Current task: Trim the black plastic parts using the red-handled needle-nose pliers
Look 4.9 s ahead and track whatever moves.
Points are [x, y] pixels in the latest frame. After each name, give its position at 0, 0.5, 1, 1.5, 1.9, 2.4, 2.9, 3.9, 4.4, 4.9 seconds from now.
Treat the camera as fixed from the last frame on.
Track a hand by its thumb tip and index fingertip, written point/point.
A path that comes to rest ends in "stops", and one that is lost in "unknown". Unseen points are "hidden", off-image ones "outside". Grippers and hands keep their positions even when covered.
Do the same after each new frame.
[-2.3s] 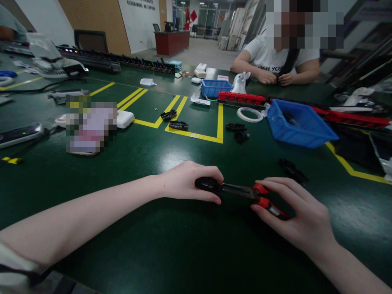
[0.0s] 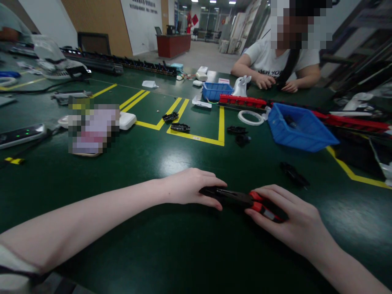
left hand: [221, 212]/[228, 189] [223, 218]/[219, 193] [224, 221]/[211, 193] [224, 226]/[207, 194] [223, 224]/[208, 193] [222, 224]/[207, 194] [223, 225]/[211, 197] [215, 201]/[225, 180] [221, 214]/[231, 180] [220, 214]/[230, 178]
right hand: [251, 209]/[251, 195] [256, 205]/[258, 188] [252, 211]/[252, 193] [250, 214]/[249, 198] [250, 211]/[251, 193] [252, 208]/[253, 191] [249, 213]/[252, 197] [252, 212]/[253, 198] [253, 207]/[254, 191] [249, 212]/[251, 195]

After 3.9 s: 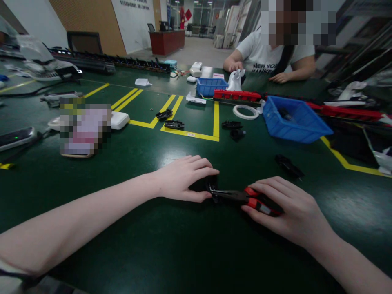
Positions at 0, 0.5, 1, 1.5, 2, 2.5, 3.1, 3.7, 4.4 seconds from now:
left hand: [209, 196]/[220, 174] [216, 208]/[226, 174] [215, 208]/[225, 173] [213, 207]/[226, 173] [215, 211]/[226, 176] [213, 212]/[227, 175] [214, 213]/[226, 177] [213, 214]/[226, 177] [216, 212]/[224, 174]

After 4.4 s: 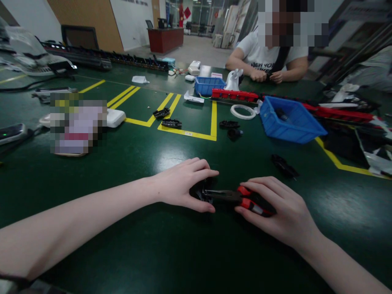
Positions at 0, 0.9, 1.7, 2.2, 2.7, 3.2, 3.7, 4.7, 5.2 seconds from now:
red-handled needle-nose pliers: [241, 198] [244, 195] [249, 193] [247, 194] [243, 197] [243, 200] [245, 194] [243, 201] [245, 197]
left hand: [213, 211]/[221, 174] [214, 211]/[204, 180] [211, 202]/[213, 180] [213, 210]/[205, 185] [212, 211]/[204, 188] [203, 196]/[204, 189] [202, 195]/[202, 188] [211, 213]/[208, 192] [212, 212]/[209, 191]
right hand: [240, 204]/[242, 187] [243, 200]/[245, 182] [245, 199]/[250, 181] [245, 200]/[248, 183] [241, 204]/[244, 188] [241, 207]/[242, 194] [243, 200]/[245, 184] [241, 207]/[243, 190] [243, 204]/[245, 186]

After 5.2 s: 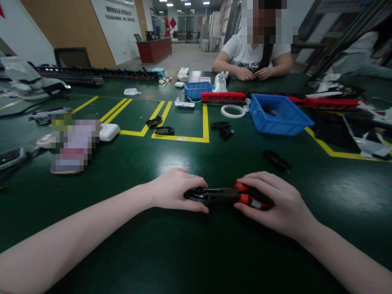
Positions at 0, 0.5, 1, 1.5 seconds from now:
left hand: [208, 213]/[205, 193] [206, 207]/[205, 194] [204, 205]/[204, 191] [206, 212]/[204, 193]

